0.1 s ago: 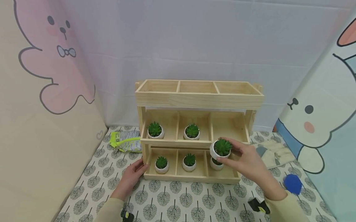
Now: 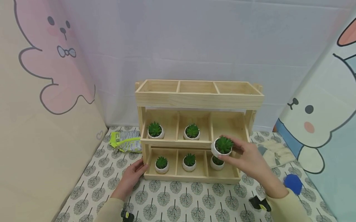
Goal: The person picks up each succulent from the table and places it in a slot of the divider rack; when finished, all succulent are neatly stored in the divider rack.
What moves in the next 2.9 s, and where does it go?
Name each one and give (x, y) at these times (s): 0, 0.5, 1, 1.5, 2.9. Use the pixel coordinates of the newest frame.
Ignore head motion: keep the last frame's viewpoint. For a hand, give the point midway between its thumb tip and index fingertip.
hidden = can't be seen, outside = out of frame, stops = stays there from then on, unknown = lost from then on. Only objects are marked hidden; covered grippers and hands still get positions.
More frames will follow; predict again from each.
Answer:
green succulent in white pot: (222, 147) (227, 131) stops
right hand: (219, 147) (225, 132) (224, 129) stops

